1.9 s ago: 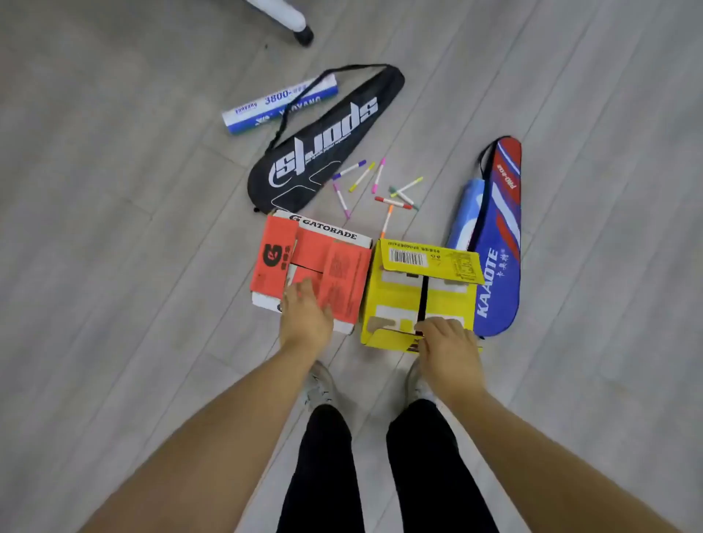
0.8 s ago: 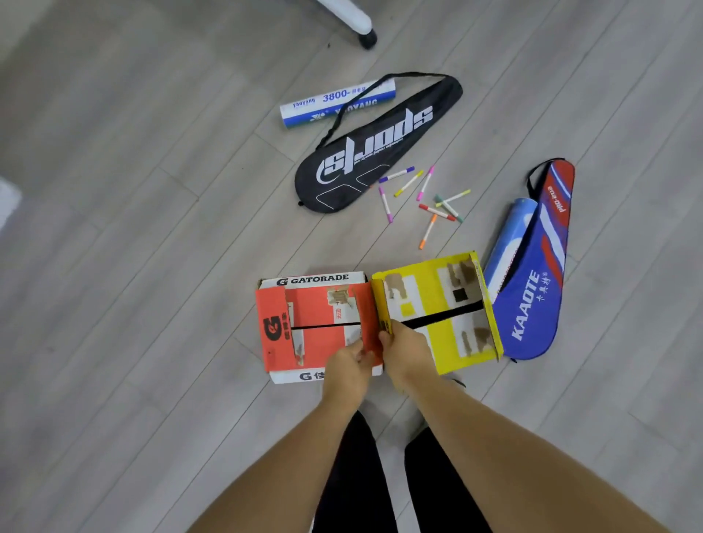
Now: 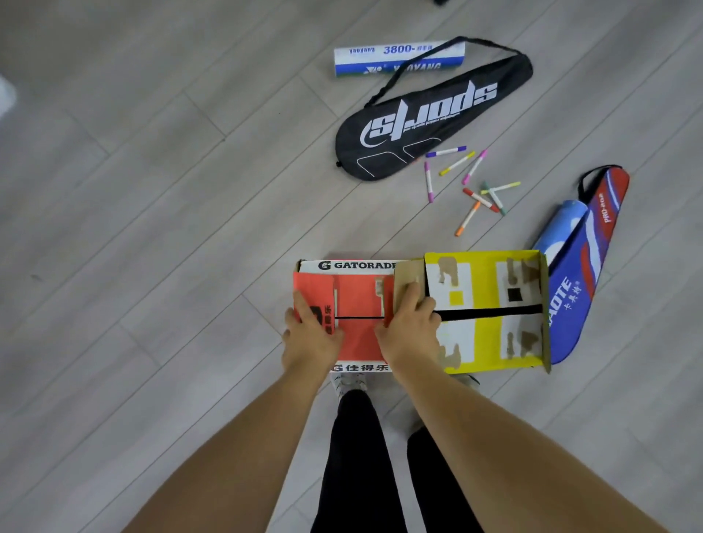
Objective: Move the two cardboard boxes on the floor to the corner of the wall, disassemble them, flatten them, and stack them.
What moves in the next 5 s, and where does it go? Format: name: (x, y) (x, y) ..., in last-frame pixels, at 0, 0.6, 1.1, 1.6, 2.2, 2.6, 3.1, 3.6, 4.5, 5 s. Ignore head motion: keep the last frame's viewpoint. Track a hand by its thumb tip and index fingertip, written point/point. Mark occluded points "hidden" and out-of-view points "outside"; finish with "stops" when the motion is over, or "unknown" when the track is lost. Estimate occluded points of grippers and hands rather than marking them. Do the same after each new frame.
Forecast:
red Gatorade cardboard box: (354, 316) (354, 315) (230, 245) outside outside outside outside outside outside (43, 42)
yellow Gatorade cardboard box: (485, 312) (487, 305) (485, 181) outside outside hidden outside outside outside outside
left hand: (341, 328)/(297, 290) (301, 323)/(296, 291) (137, 279)/(114, 200) outside outside outside outside outside outside outside
right hand: (384, 325)/(413, 290) (424, 318)/(417, 309) (369, 211)/(357, 202) outside unknown

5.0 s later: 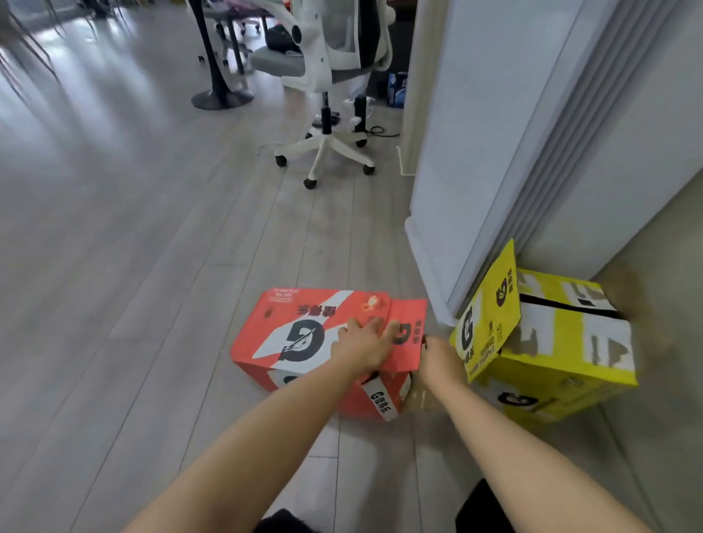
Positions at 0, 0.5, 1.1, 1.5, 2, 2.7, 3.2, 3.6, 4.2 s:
red Gatorade cardboard box: (325, 347) (358, 357) (358, 343) (354, 337) (336, 340) (304, 365) (314, 392) (321, 396) (324, 384)
left hand: (396, 325)/(380, 319) (370, 364)/(371, 347) (279, 359)/(270, 345) (284, 328)/(286, 310) (271, 341)/(267, 346) (236, 397)/(236, 387) (267, 413)/(262, 392) (316, 473)/(305, 416) (286, 456)/(296, 398)
right hand: (416, 348)/(413, 353) (438, 393)/(434, 378) (348, 357)/(346, 337) (354, 342)/(354, 323) (340, 342)/(340, 324) (295, 367)/(300, 345) (317, 419)/(318, 396) (329, 430)/(331, 405) (327, 455)/(332, 422)

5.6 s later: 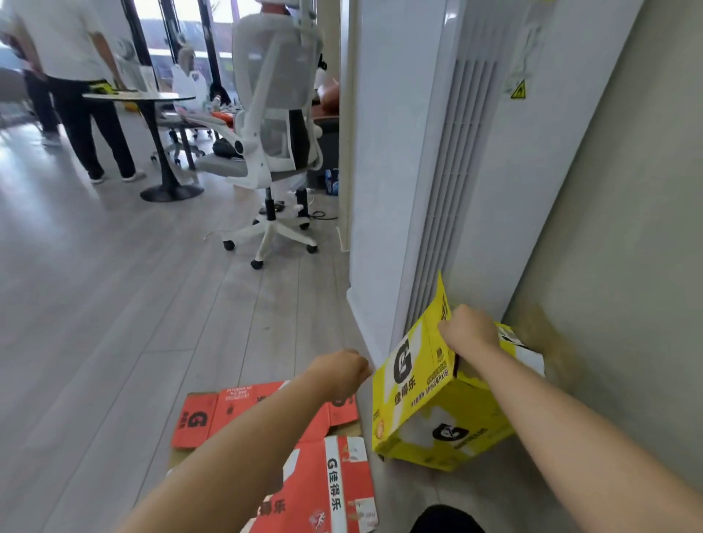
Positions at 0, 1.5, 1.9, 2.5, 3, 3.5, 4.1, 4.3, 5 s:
yellow Gatorade cardboard box: (450, 390) (250, 458) (250, 463) (236, 466) (219, 476) (227, 471) (239, 468) (237, 470) (234, 472)
left hand: (363, 371)/(350, 381) (276, 491)/(272, 441) (235, 489)/(229, 458) outside outside outside/(164, 531) outside outside (153, 516)/(142, 501)
right hand: (450, 326)/(453, 330) (372, 487)/(382, 495) (294, 451)/(290, 425) outside/(137, 529) outside outside outside outside (190, 524)/(176, 505)

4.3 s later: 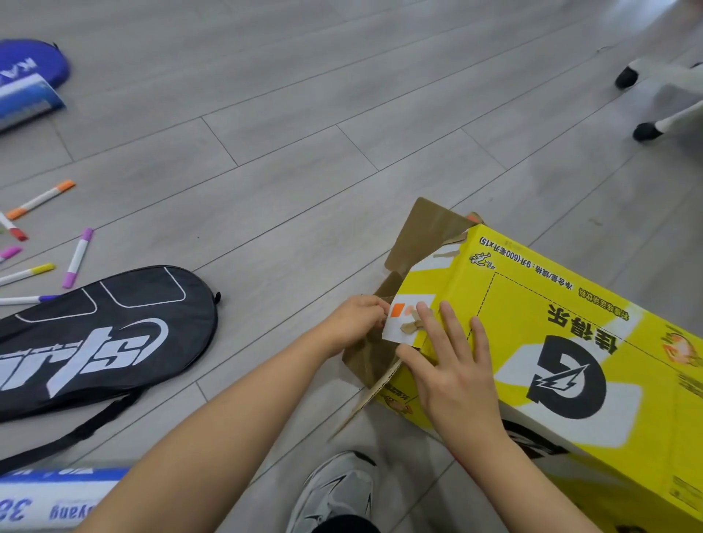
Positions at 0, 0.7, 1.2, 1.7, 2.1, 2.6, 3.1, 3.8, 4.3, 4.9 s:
red Gatorade cardboard box: (472, 220) (472, 220) (472, 220) (472, 220) (472, 220) (561, 287) (662, 364) outside (681, 455) outside
yellow Gatorade cardboard box: (549, 379) (529, 358) (539, 375) (579, 370) (613, 356) (621, 403) (605, 384) (701, 517) outside outside
left hand: (385, 318)/(396, 318) (415, 302)/(411, 274) (381, 440)/(432, 393) (367, 337)/(429, 348) (386, 330)/(453, 325) (369, 310)/(427, 321) (423, 294)/(421, 264) (475, 376)/(481, 331) outside/(547, 471) outside/(558, 493)
right hand: (419, 362)/(407, 352) (420, 337)/(420, 306) (447, 436)/(473, 394) (463, 454)/(475, 399) (537, 454)/(530, 389) (447, 452)/(473, 410) (459, 408)/(489, 392) outside/(555, 528) outside outside

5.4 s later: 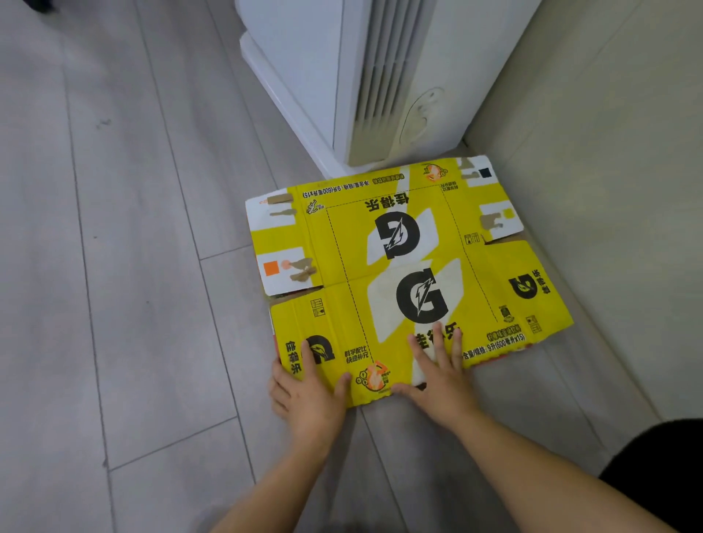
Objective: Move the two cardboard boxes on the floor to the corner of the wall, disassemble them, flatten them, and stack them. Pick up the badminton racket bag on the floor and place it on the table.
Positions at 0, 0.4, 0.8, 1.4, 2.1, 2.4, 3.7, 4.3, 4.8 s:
red Gatorade cardboard box: (500, 356) (502, 355) (522, 335) (516, 339) hidden hidden hidden hidden hidden
yellow Gatorade cardboard box: (409, 269) (413, 267) (420, 261) (429, 261) (432, 252) stops
left hand: (348, 373)/(302, 344) (358, 381)/(308, 344) (382, 415)/(335, 351) (350, 385)/(338, 344) outside unknown
right hand: (394, 386)/(415, 333) (400, 369)/(419, 335) (416, 343)/(434, 321) (408, 332)/(423, 313) (219, 247)/(220, 247) unknown

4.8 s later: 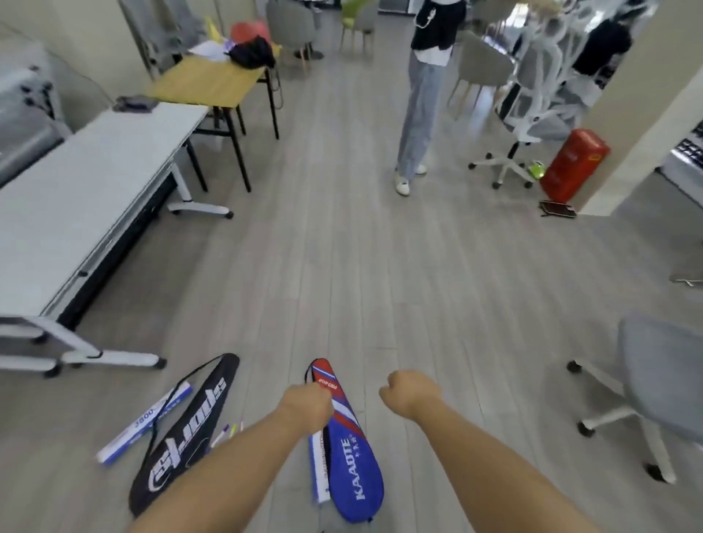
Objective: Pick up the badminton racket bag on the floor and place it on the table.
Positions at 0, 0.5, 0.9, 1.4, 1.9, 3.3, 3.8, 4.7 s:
blue and red KAAOTE racket bag: (346, 445) (346, 445) (346, 445) (346, 445) (346, 445) (341, 400) (290, 388) (181, 388)
left hand: (321, 409)/(316, 409) (288, 399)/(291, 395) (341, 419)/(338, 417) (367, 427)/(362, 429) (349, 436)/(337, 442) (350, 436)/(344, 433) (297, 415)/(286, 410) (161, 424)/(161, 417)
right hand: (387, 389)/(395, 394) (334, 333)/(336, 338) (351, 335)/(356, 341) (347, 358)/(351, 363) (343, 402)/(337, 407) (346, 391)/(342, 398) (287, 363)/(284, 371) (177, 368)/(173, 376)

